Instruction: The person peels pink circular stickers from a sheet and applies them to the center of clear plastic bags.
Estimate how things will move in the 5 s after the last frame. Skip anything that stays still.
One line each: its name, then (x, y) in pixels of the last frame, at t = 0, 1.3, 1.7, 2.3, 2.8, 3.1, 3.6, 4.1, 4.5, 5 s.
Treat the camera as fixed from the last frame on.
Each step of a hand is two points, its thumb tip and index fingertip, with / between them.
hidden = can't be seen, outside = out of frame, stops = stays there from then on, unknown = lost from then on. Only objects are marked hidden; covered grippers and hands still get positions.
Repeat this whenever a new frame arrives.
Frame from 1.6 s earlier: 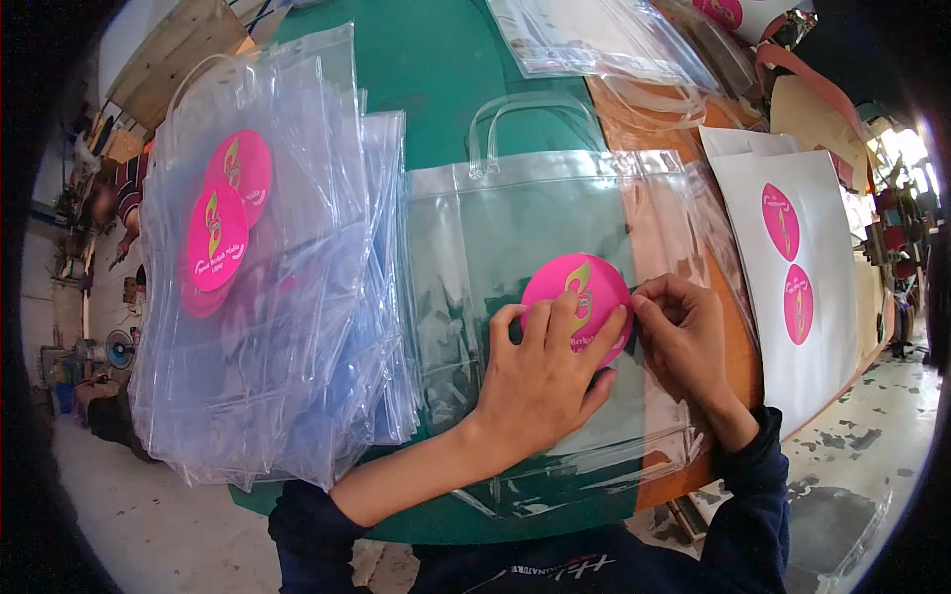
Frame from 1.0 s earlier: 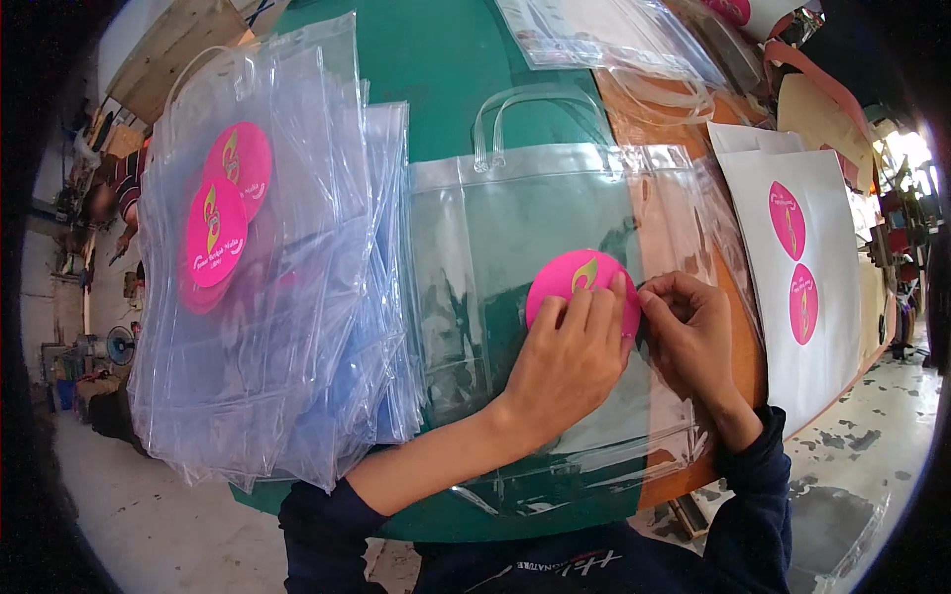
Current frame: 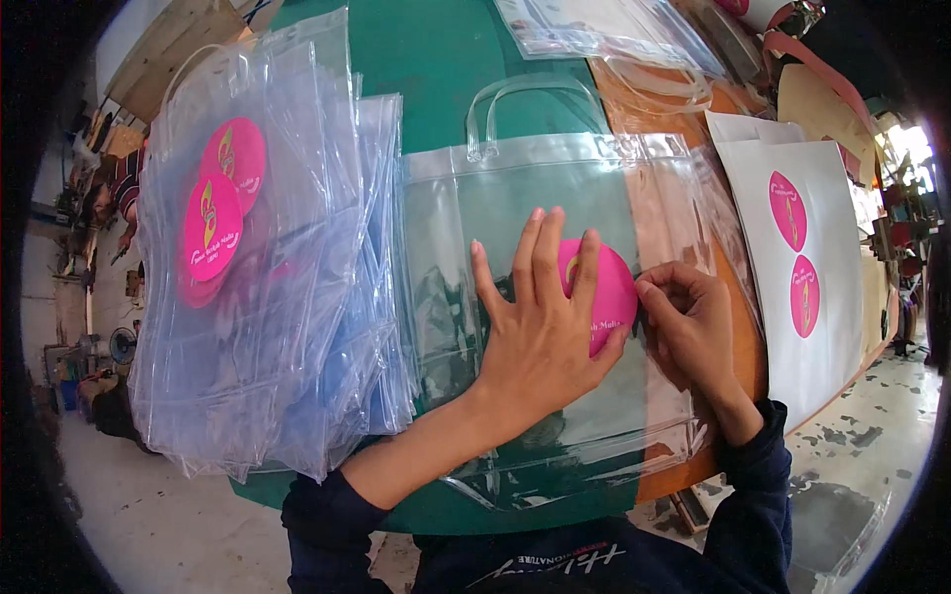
clear plastic bag with handles: (554, 304) (554, 304) (554, 304) (554, 304) (554, 304) (554, 304) (554, 304) (583, 308) (612, 282) (224, 169)
pink round sticker: (580, 297) (582, 294) (582, 298) (581, 295) (577, 300) (577, 300) (577, 300) (593, 303) (631, 275) (183, 139)
left hand: (613, 323)/(595, 238) (620, 328)/(625, 282) (622, 338)/(624, 277) (623, 366)/(638, 322) (633, 416)/(637, 325) (563, 520)/(605, 442) (514, 504)/(559, 473) (511, 517)/(570, 483) (527, 522)/(567, 483) (524, 521)/(552, 464)
right hand: (642, 280)/(636, 289) (648, 290)/(652, 305) (649, 292)/(652, 306) (666, 277)/(664, 290) (662, 272)/(659, 285) (661, 270)/(657, 285) (696, 259)/(686, 255) (723, 312)/(728, 284) (776, 309)/(782, 252) (373, 98)/(375, 41)

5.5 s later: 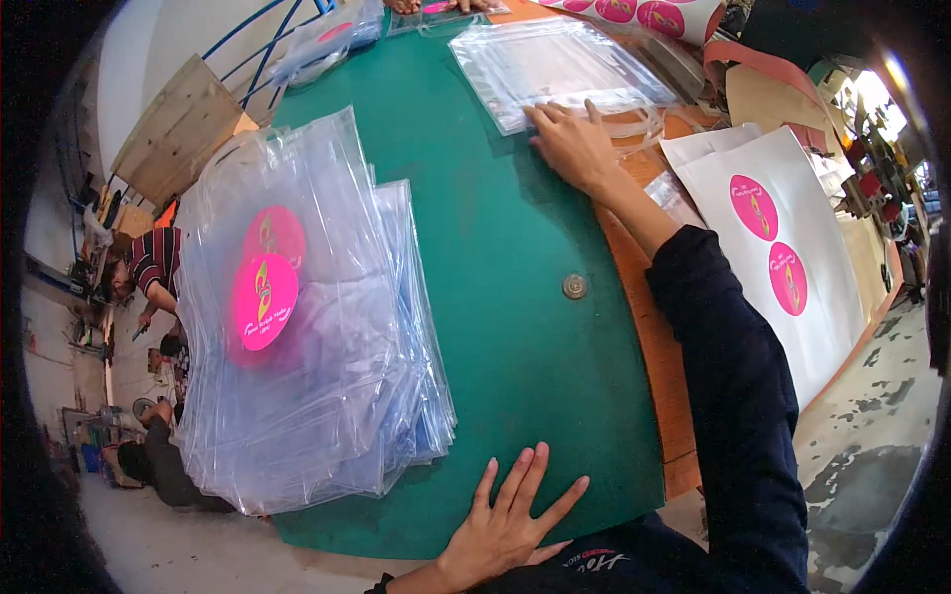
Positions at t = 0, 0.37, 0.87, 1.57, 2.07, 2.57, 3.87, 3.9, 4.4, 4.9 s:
clear plastic bag with handles: (553, 68) (542, 88) (631, 325) (579, 365) stops
white sticker sheet: (776, 245) (776, 245) (776, 245) (776, 245) (776, 245) (776, 245) (780, 268) stops
pink round sticker: (788, 279) (788, 279) (788, 279) (788, 279) (788, 279) (788, 279) (799, 301) stops
left hand: (570, 542)/(583, 479) (575, 544)/(582, 476) (535, 509)/(519, 472) (541, 521)/(566, 492) (550, 520)/(562, 484) (606, 529)/(625, 505) (793, 327)/(795, 330) (792, 327)/(794, 330) (799, 328)/(802, 324) (798, 330)/(798, 332)
right hand: (531, 129)/(530, 102) (616, 104)/(610, 92) (694, 161)/(684, 160) (603, 374)/(565, 323) (610, 466)/(585, 421) (808, 319)/(815, 291) (809, 324)/(813, 306) (809, 324)/(812, 307) (813, 330)/(812, 321) (819, 319)/(815, 314)

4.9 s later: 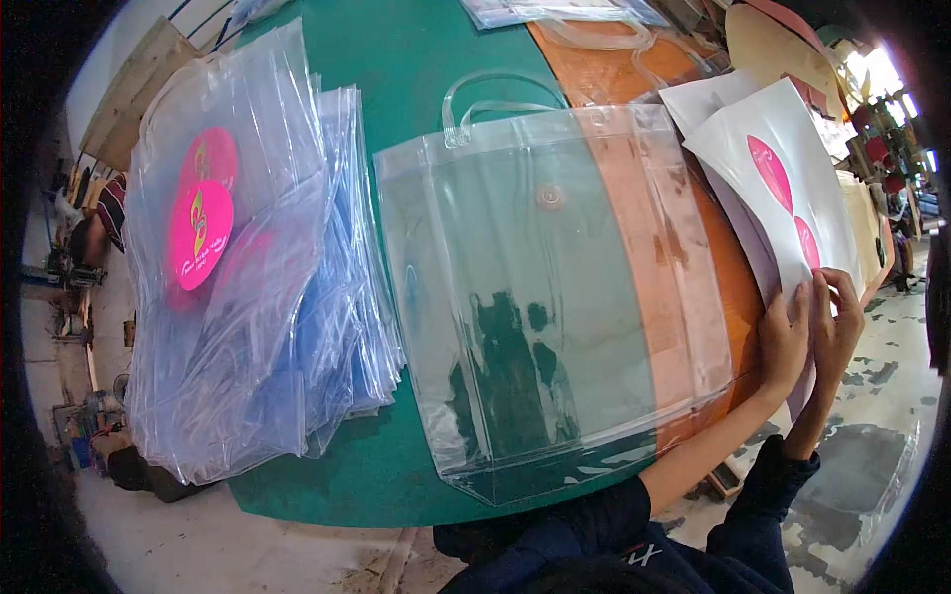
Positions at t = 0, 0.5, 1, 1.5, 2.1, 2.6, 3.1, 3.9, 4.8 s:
pink round sticker: (807, 247) (805, 245) (802, 243) (808, 244) (837, 231) (905, 280) (852, 317) (551, 316) (602, 252)
left hand: (800, 283)/(797, 286) (804, 285)/(802, 285) (798, 290)/(794, 289) (789, 290)/(783, 290) (782, 290)/(776, 291) (805, 304)/(797, 307) (778, 370)/(800, 417) (454, 339)/(531, 320) (509, 395)/(544, 300)
right hand: (822, 275)/(818, 269) (818, 281)/(818, 271) (819, 273)/(819, 267) (823, 255)/(823, 257) (857, 225)/(853, 223) (921, 288)/(920, 279) (893, 332)/(890, 308) (737, 292)/(716, 231) (651, 237)/(654, 229)

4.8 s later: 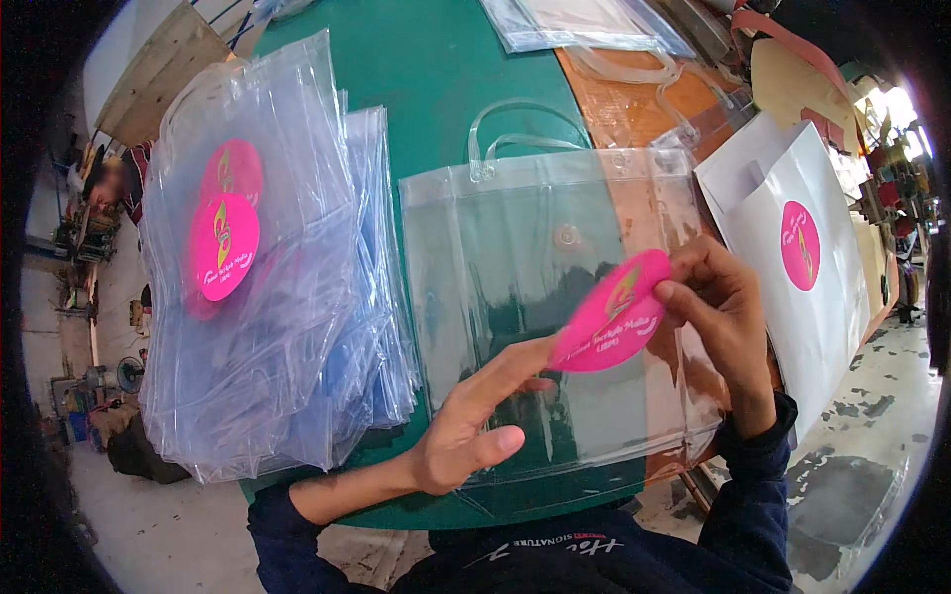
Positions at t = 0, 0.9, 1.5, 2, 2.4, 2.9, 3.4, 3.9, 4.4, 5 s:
pink round sticker: (612, 313) (672, 207) (691, 198) (662, 205) (601, 309) (601, 306) (602, 305) (600, 306) (599, 303) (593, 312)
left hand: (519, 422)/(555, 335) (557, 424)/(571, 347) (637, 437)/(639, 343) (577, 471)/(605, 402) (569, 446)/(578, 369) (567, 446)/(579, 372) (563, 440)/(576, 368) stops
right hand: (658, 281)/(662, 274) (704, 227)/(695, 223) (712, 223)/(705, 216) (702, 224)/(697, 217) (653, 291)/(652, 288) (654, 293)/(652, 289) (655, 292)/(653, 288) (655, 293)/(653, 289) (653, 290)/(652, 288) (647, 297)/(646, 293)

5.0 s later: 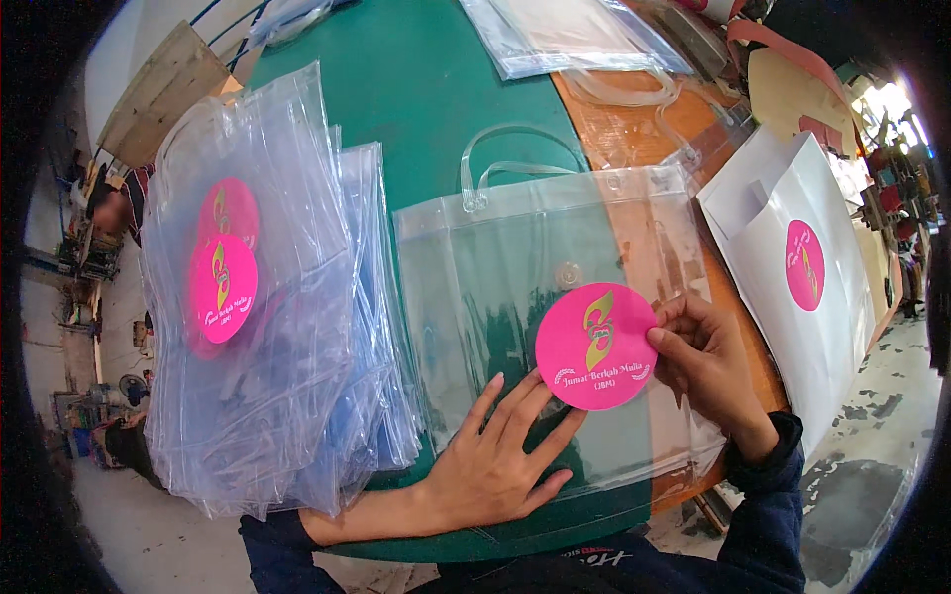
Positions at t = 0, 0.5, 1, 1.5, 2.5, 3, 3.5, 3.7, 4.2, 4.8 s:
left hand: (565, 473)/(581, 407) (563, 470)/(576, 406) (564, 471)/(577, 412) (562, 474)/(576, 413) (563, 471)/(577, 408) (562, 473)/(575, 418) (552, 470)/(552, 441) (554, 474)/(555, 445) (537, 448)/(538, 416) (527, 431)/(521, 422)

